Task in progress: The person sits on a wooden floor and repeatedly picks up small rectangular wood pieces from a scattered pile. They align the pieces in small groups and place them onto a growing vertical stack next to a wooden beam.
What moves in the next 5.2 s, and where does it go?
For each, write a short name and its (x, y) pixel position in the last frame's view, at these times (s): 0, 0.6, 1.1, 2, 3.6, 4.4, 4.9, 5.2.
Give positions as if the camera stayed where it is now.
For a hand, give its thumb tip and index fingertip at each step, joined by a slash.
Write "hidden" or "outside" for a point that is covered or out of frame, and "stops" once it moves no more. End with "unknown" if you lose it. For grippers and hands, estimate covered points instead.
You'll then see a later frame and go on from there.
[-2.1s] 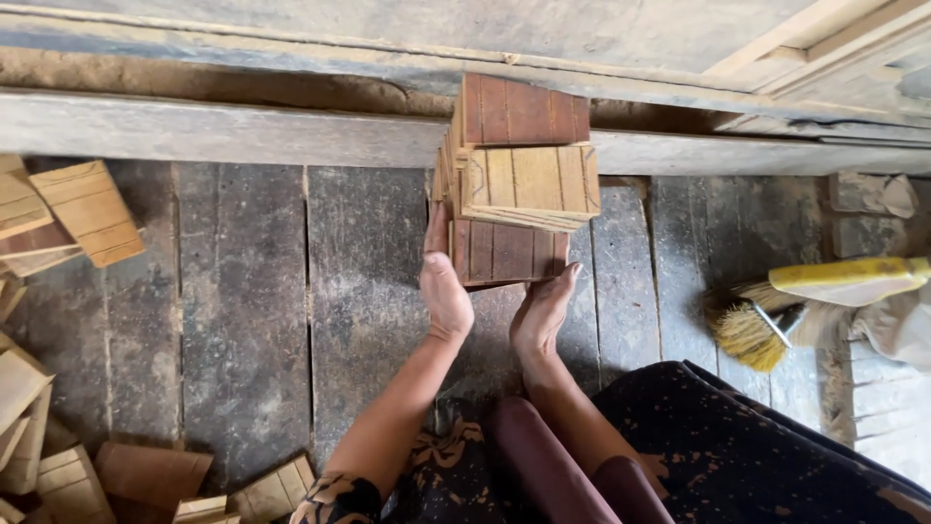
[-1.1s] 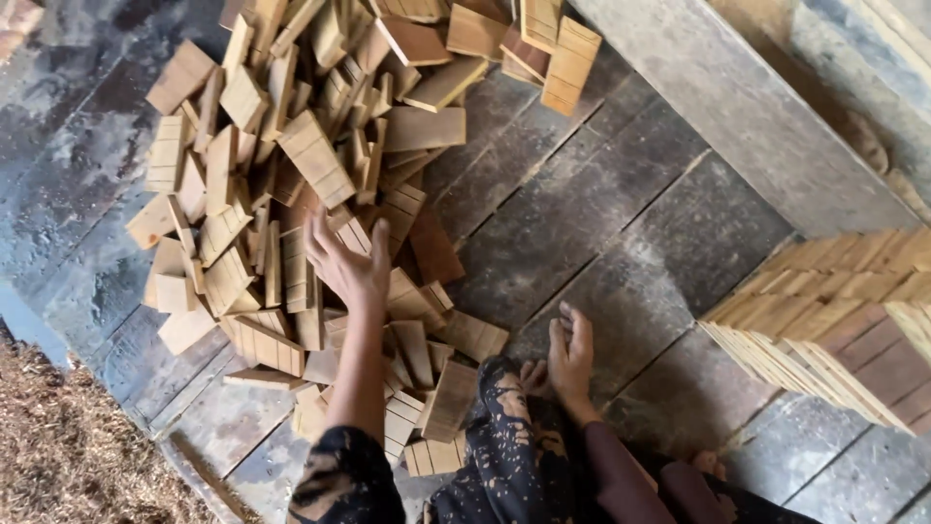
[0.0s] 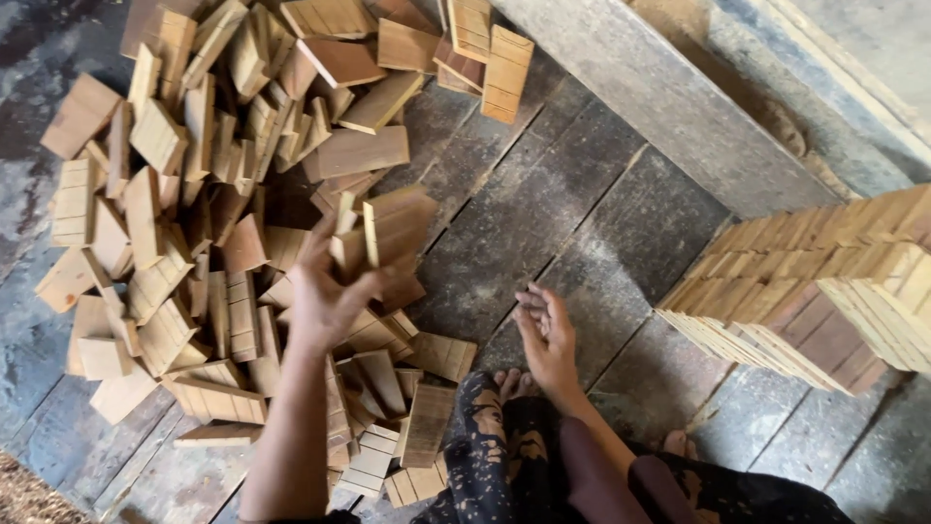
first bundle of wood pieces: (381, 233) (523, 295) (548, 298) (532, 310) (552, 315) (552, 314) (498, 308) (514, 305)
left hand: (401, 272)/(377, 232) (507, 302)/(502, 303) (499, 326)/(503, 310) (467, 334)/(453, 323) (488, 301)/(526, 295) (485, 319)/(495, 281) (479, 336)/(484, 331) (513, 330)/(462, 314)
right hand: (520, 311)/(531, 284) (553, 312)/(566, 297) (576, 326)/(603, 288) (562, 327)/(597, 302) (520, 360)/(555, 301) (592, 345)/(591, 301) (503, 331)/(511, 289) (519, 334)/(534, 284)

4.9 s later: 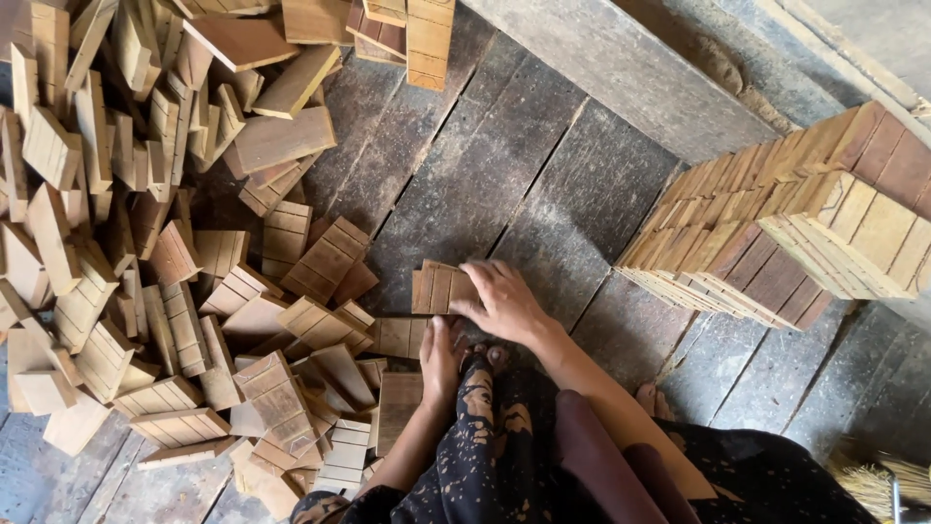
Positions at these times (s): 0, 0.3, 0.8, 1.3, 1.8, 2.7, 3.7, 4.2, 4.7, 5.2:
first bundle of wood pieces: (445, 288) (461, 284) (485, 279) (496, 259) (507, 276) (480, 272) (474, 262) (541, 289) (748, 325) (821, 305)
left hand: (433, 319)/(442, 312) (465, 309)/(415, 298) (485, 314)/(456, 255) (485, 303)/(458, 239) (492, 306)/(498, 247) (492, 323)/(481, 241) (482, 303)/(473, 241) (514, 286)/(502, 270) (694, 327)/(663, 285) (770, 338)/(757, 223)
right hand: (457, 310)/(460, 267) (474, 311)/(485, 258) (482, 315)/(492, 272) (474, 294)/(499, 257) (497, 303)/(514, 258) (469, 305)/(486, 244) (468, 301)/(483, 244) (564, 311)/(575, 274) (768, 347)/(778, 334) (921, 368)/(903, 332)

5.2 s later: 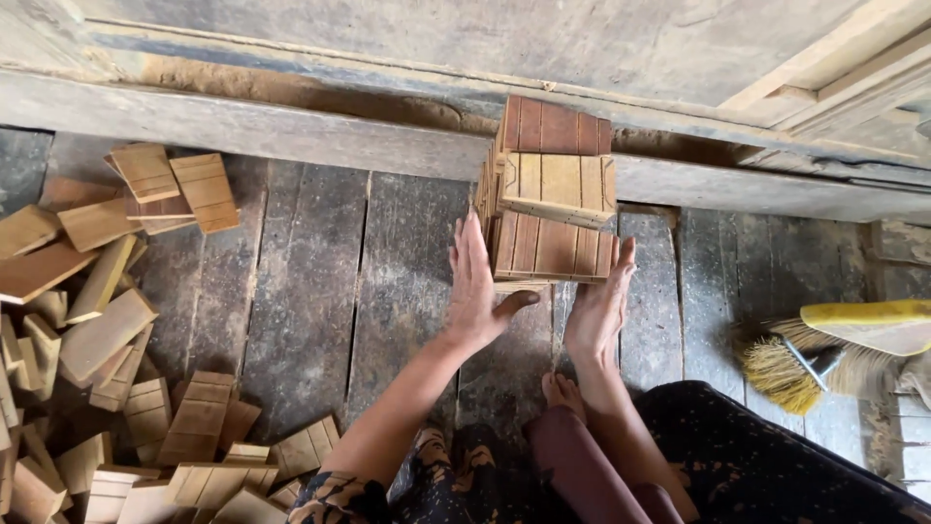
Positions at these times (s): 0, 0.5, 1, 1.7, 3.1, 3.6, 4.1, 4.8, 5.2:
first bundle of wood pieces: (553, 249) (549, 234) (530, 236) stops
second bundle of wood pieces: hidden hidden hidden hidden (388, 322) (396, 321) (318, 378) (356, 317) (327, 352)
tan grooved wood piece: (305, 447) (305, 447) (305, 447) (305, 447) (305, 447) (305, 447) (305, 447) (313, 375) hidden
left hand: (538, 292)/(474, 213) (526, 273)/(486, 197) (403, 337)/(356, 294) (132, 444)/(32, 447) (301, 386)/(303, 372) (239, 449)/(227, 427) (313, 469)/(286, 427) (315, 384)/(297, 370) (315, 385)/(318, 370)
right hand: (633, 260)/(634, 235) (618, 252)/(625, 225) (599, 289)/(637, 266) (390, 304)/(392, 274) (422, 327)/(407, 299) (424, 328)/(390, 301) (349, 383)/(311, 354) (346, 350)/(368, 306) (324, 383)/(350, 332)

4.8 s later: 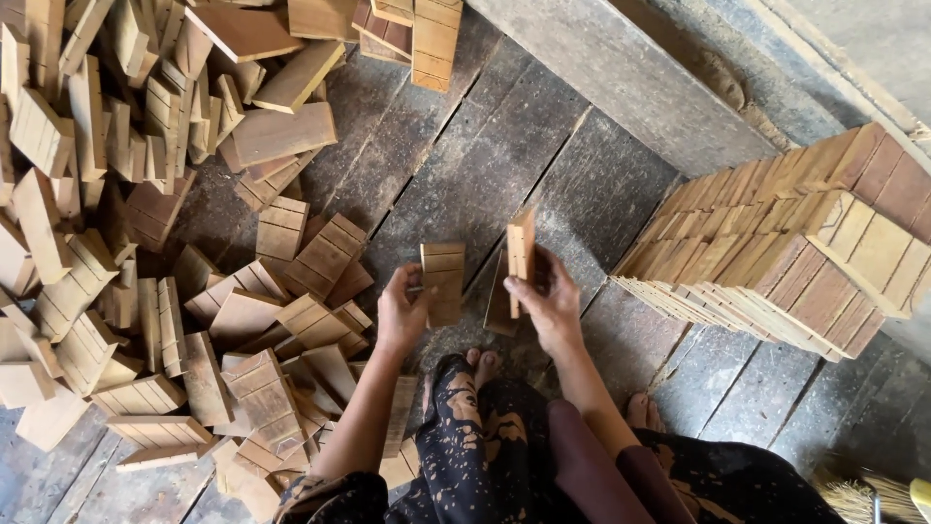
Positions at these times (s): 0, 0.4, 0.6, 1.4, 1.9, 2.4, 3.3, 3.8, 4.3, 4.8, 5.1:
second bundle of wood pieces: (521, 255) (468, 269) (474, 269) (538, 258) (439, 265) (475, 254) (452, 264) (440, 269) (453, 291) (452, 292) (452, 283)
tan grooved wood piece: (316, 323) (316, 323) (316, 323) (316, 323) (318, 319) (385, 297) hidden hidden hidden hidden hidden
left hand: (436, 290)/(425, 268) (444, 294)/(450, 281) (440, 289)/(440, 267) (392, 266)/(400, 233) (317, 336)/(295, 300) (348, 295)/(342, 277) (417, 288)/(402, 271) (469, 291)/(416, 254) (464, 310)/(435, 266) (461, 317)/(440, 248) (469, 315)/(451, 271)
right hand: (503, 283)/(532, 249) (456, 298)/(495, 261) (460, 300)/(494, 260) (518, 287)/(557, 247) (456, 297)/(455, 246) (460, 290)/(492, 243) (444, 293)/(486, 251) (456, 291)/(477, 247) (469, 310)/(469, 262) (452, 316)/(462, 253) (459, 316)/(474, 257)

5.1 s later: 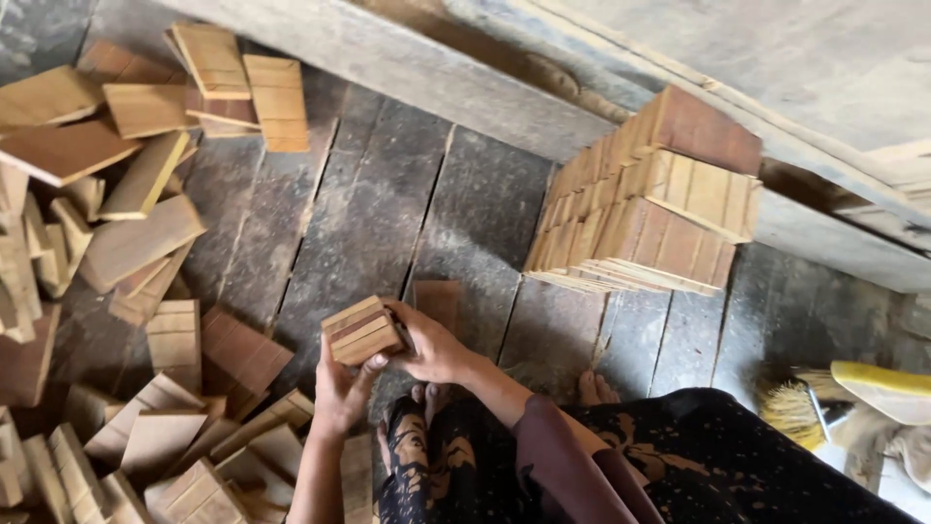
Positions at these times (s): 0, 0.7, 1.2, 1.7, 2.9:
second bundle of wood pieces: (362, 330) (445, 330) (476, 307) (464, 246) (516, 165)
left hand: (386, 357)/(357, 319) (442, 335)/(436, 321) (454, 308)/(430, 289) (441, 249)/(420, 245) (489, 189)/(459, 172)
right hand: (377, 360)/(374, 299) (478, 358)/(471, 319) (516, 329)/(519, 292) (519, 313)/(532, 290) (505, 326)/(516, 302)

